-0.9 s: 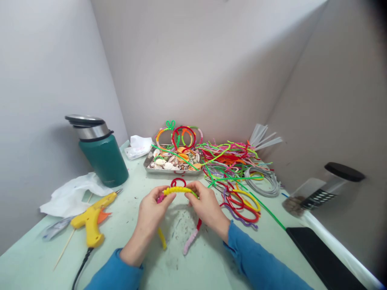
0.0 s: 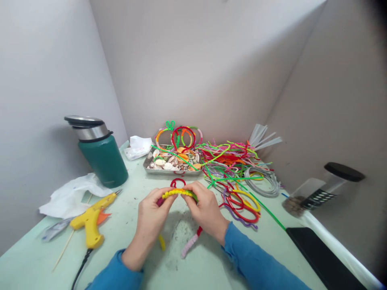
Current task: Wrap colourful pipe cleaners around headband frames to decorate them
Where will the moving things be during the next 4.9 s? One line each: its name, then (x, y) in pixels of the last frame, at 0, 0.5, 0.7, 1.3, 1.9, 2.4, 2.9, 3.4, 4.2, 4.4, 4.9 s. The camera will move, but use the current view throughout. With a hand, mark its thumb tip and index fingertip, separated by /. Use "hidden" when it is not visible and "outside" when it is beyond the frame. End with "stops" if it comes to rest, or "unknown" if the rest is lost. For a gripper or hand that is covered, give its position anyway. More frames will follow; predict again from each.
headband wrapped in colourful pipe cleaners: (180, 192) (180, 193) (180, 196) outside outside (160, 191) (158, 197) (155, 200) stops
yellow hot glue gun: (92, 217) (92, 217) (92, 217) (92, 217) (148, 184) (202, 205) (199, 218) (201, 221) (197, 226) stops
left hand: (175, 194)/(175, 190) (174, 194)/(176, 190) (174, 198)/(178, 190) outside outside (153, 195)/(154, 191) (146, 202)/(153, 191) (143, 205)/(150, 193) stops
right hand: (186, 195)/(182, 192) (184, 196)/(182, 193) (189, 198)/(183, 197) (108, 233)/(116, 223) (134, 217)/(135, 200) (198, 220)/(188, 214) (194, 247)/(182, 232) (193, 248)/(184, 233) (186, 248)/(186, 241) (185, 245)/(190, 243) (186, 243)/(196, 243)

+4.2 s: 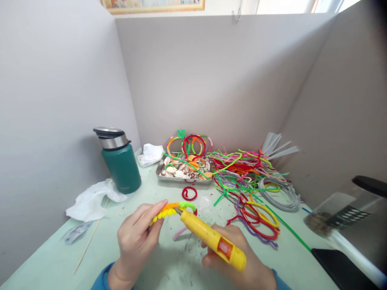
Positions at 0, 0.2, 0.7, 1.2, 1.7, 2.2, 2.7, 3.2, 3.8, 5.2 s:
headband wrapped in colourful pipe cleaners: (169, 209) (169, 209) (170, 207) (169, 205) (168, 204) (167, 203) (160, 196) (170, 201) (175, 203) (175, 204)
yellow hot glue gun: (213, 238) (213, 239) (215, 237) (213, 236) (215, 237) (216, 234) (217, 222) (202, 217) hidden hidden
left hand: (158, 213)/(166, 202) (158, 214)/(166, 203) (157, 213)/(165, 202) (157, 212)/(164, 201) (156, 212)/(162, 201) (156, 210)/(160, 200) (151, 203)/(152, 198) (162, 204)/(161, 203) (169, 207)/(167, 205) (170, 206)/(166, 217)
right hand: (203, 262)/(202, 254) (203, 259)/(207, 256) (204, 256)/(213, 258) (203, 252)/(216, 256) (203, 251)/(217, 257) (204, 247)/(218, 253) (208, 232)/(217, 237) (191, 208)/(192, 205) (188, 206)/(188, 210) (190, 209)/(188, 210)

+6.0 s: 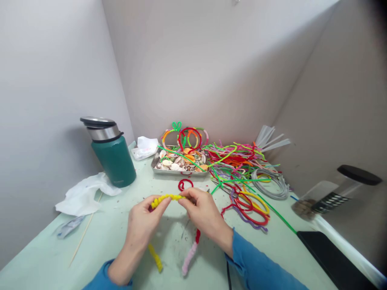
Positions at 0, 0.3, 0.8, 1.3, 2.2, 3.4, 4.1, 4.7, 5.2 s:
headband wrapped in colourful pipe cleaners: (173, 197) (175, 197) (177, 196) (177, 199) (178, 200) (180, 201) (179, 196) stops
left hand: (170, 199)/(166, 204) (174, 200)/(167, 207) (171, 198)/(168, 199) (174, 198)/(171, 201) (175, 202)/(171, 207) (178, 203)/(175, 198) (175, 199)/(171, 205) (173, 198)/(169, 201) (174, 202)/(171, 203)

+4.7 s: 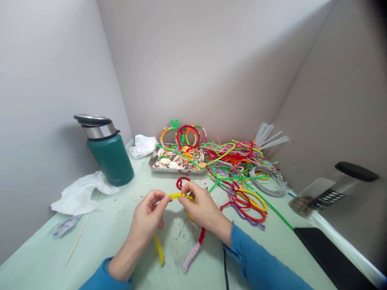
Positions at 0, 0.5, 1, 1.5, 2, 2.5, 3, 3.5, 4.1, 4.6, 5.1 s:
headband wrapped in colourful pipe cleaners: (177, 196) (178, 196) (177, 195) (176, 192) (171, 191) (165, 188) (166, 194) (158, 196) (163, 191) stops
yellow hot glue gun: (191, 217) (191, 217) (191, 217) (191, 217) (202, 212) (216, 204) (192, 196) (186, 207) (186, 208) stops
left hand: (170, 196)/(167, 199) (172, 200)/(169, 201) (171, 196)/(166, 197) (168, 196)/(166, 200) (161, 194)/(159, 204) (152, 193)/(153, 200) (154, 200)/(153, 195) (152, 200)/(148, 199) (152, 199)/(149, 196) (152, 199)/(150, 195) (152, 200)/(154, 198)
right hand: (184, 197)/(183, 196) (184, 197)/(183, 197) (184, 199)/(180, 195) (184, 195)/(181, 192) (206, 213)/(209, 208) (217, 208)/(212, 199) (194, 211)/(185, 211) (190, 228)/(182, 221) (187, 227)/(189, 228) (186, 226)/(197, 238) (185, 228)/(196, 233)

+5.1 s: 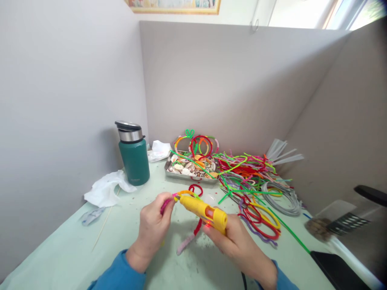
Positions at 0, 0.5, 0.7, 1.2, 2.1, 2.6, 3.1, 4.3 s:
right hand: (204, 228)/(213, 236) (205, 228)/(212, 234) (204, 228)/(212, 235) (206, 226)/(214, 233) (205, 227)/(214, 234) (206, 225)/(215, 233) (206, 226)/(216, 235) (208, 222)/(212, 230)

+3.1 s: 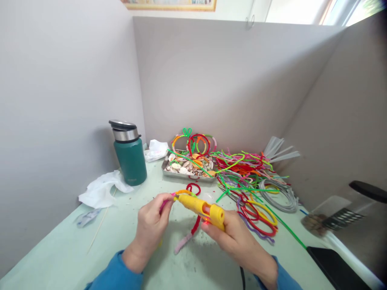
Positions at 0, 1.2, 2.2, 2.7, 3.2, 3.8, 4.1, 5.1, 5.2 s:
headband wrapped in colourful pipe cleaners: (181, 192) (180, 192) (181, 194) (184, 195) (186, 197) (187, 199) (187, 199) (184, 202) (183, 202)
yellow hot glue gun: (203, 209) (203, 207) (215, 200) (213, 229) (209, 237) (209, 237) (209, 237) hidden hidden
left hand: (170, 201)/(173, 199) (171, 200)/(173, 200) (171, 201)/(172, 200) (171, 204)/(172, 202) (174, 204)/(173, 201) (179, 207)/(179, 199) (178, 205)/(180, 198) (174, 204)/(178, 199) (174, 205)/(177, 200)
right hand: (202, 225)/(212, 233) (204, 221)/(208, 229) (215, 215)/(215, 220) (216, 227)/(221, 222) (193, 204)/(196, 196) (194, 203)/(192, 200) (194, 203)/(192, 201) (190, 210)/(194, 198) (191, 210)/(195, 200)

